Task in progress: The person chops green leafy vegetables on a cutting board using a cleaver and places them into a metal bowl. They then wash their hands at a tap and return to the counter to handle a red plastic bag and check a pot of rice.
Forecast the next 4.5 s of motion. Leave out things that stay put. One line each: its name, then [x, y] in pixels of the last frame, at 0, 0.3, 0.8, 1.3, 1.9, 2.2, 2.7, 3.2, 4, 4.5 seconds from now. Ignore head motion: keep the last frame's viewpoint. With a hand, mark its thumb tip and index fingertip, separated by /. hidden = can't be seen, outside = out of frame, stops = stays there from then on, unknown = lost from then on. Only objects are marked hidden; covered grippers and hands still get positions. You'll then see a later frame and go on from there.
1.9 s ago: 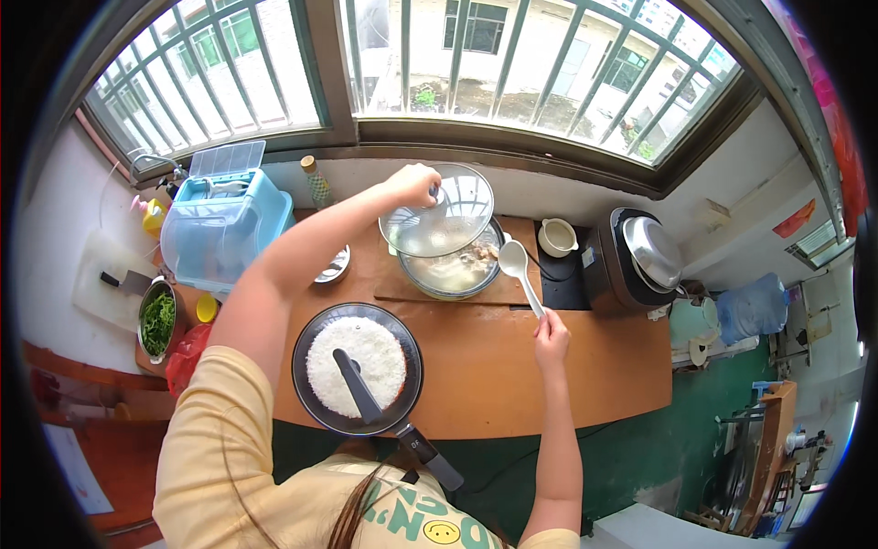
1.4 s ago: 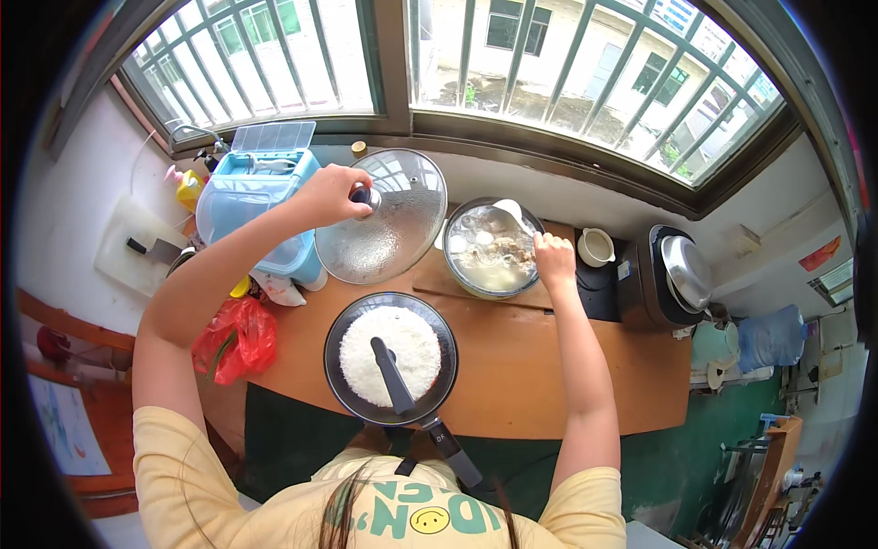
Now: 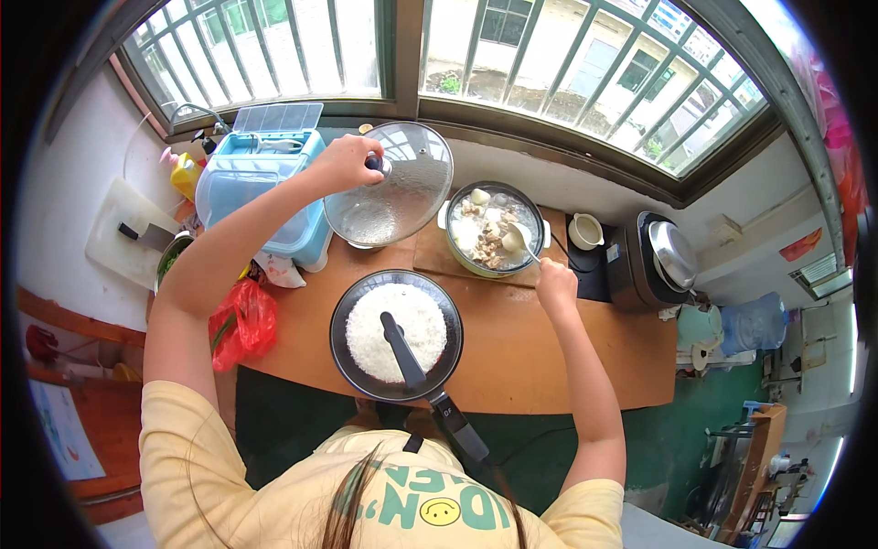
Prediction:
glass pot lid with dark knob: [388, 184] [391, 186] [390, 193] [395, 197] [399, 195] [393, 198] [410, 198] [405, 202] [410, 205] [425, 203]
white plastic ladle: [524, 240] [490, 251] [486, 234] [492, 241] [511, 197] [500, 207] [510, 226] [527, 226] [504, 242] [493, 253]
left hand: [379, 177]/[379, 156] [382, 181]/[383, 161] [379, 187]/[380, 166] [385, 190]/[385, 171] [390, 191]/[391, 171] [385, 195]/[384, 176] [402, 194]/[403, 173] [397, 197]/[399, 178] [402, 200]/[404, 180] [418, 196]/[420, 177]
right hand: [542, 270]/[545, 271] [508, 285]/[510, 285] [503, 262]/[504, 263] [524, 274]/[522, 274] [537, 228]/[536, 230] [525, 230]/[525, 233] [534, 254]/[534, 255] [557, 259]/[556, 259] [531, 266]/[531, 268] [532, 287]/[530, 286]

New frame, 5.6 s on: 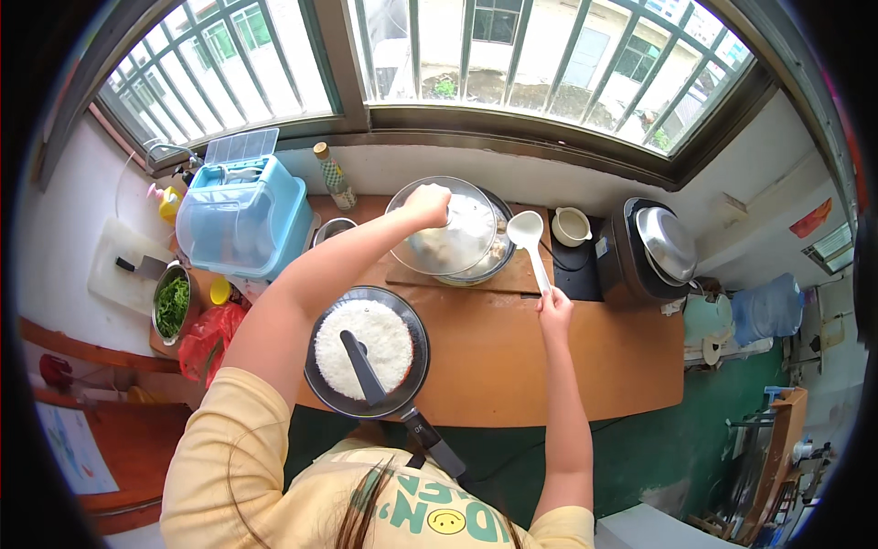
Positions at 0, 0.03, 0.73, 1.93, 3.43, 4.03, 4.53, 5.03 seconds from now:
glass pot lid with dark knob: [442, 225] [445, 225] [463, 230] stops
white plastic ladle: [531, 244] [535, 246] [549, 275] [369, 251] [341, 255] stops
left hand: [439, 213]/[439, 209] [444, 213]/[443, 209] [464, 221]/[465, 217] [286, 312]/[288, 310] [294, 404]/[295, 403] [311, 387]/[310, 387] [464, 536]/[464, 534] [581, 548]/[579, 546]
right hand: [545, 287]/[540, 285] [547, 291]/[541, 289] [558, 326]/[549, 324] [403, 273]/[399, 281] [454, 408]/[453, 403] [418, 510]/[426, 514] [450, 533]/[449, 535] outside

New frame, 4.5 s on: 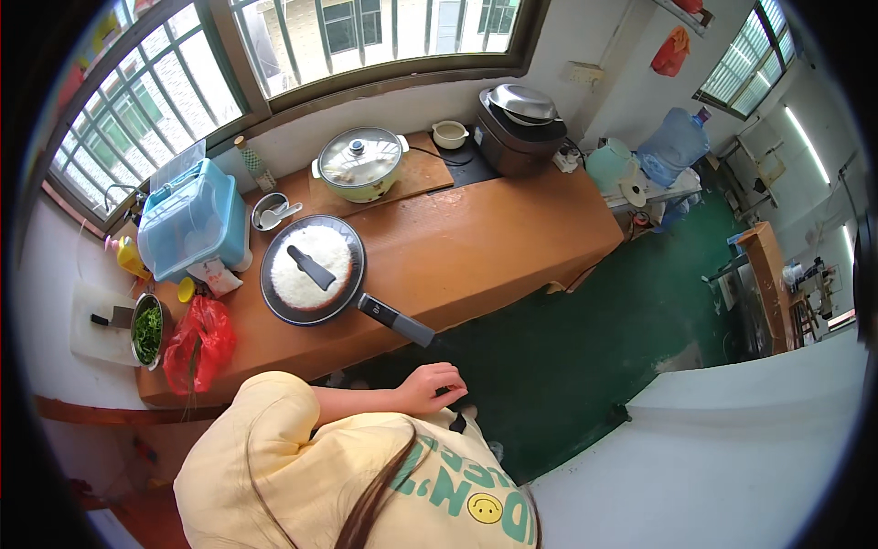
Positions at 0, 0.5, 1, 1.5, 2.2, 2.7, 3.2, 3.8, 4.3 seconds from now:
left hand: [462, 392]/[460, 390] [601, 384]/[598, 382] [705, 323]/[702, 321] [663, 308]/[659, 304] [697, 270]/[696, 263] [800, 322]/[799, 324] [838, 328]/[843, 326] [771, 452]/[769, 458] [759, 427]/[757, 422]
right hand: [480, 459]/[482, 463] [545, 461]/[541, 467] [635, 427]/[628, 430] [657, 399]/[651, 406] [709, 349]/[707, 354] [708, 377]/[705, 379] [747, 412]/[743, 414] [738, 446]/[734, 446] [720, 524]/[718, 526]

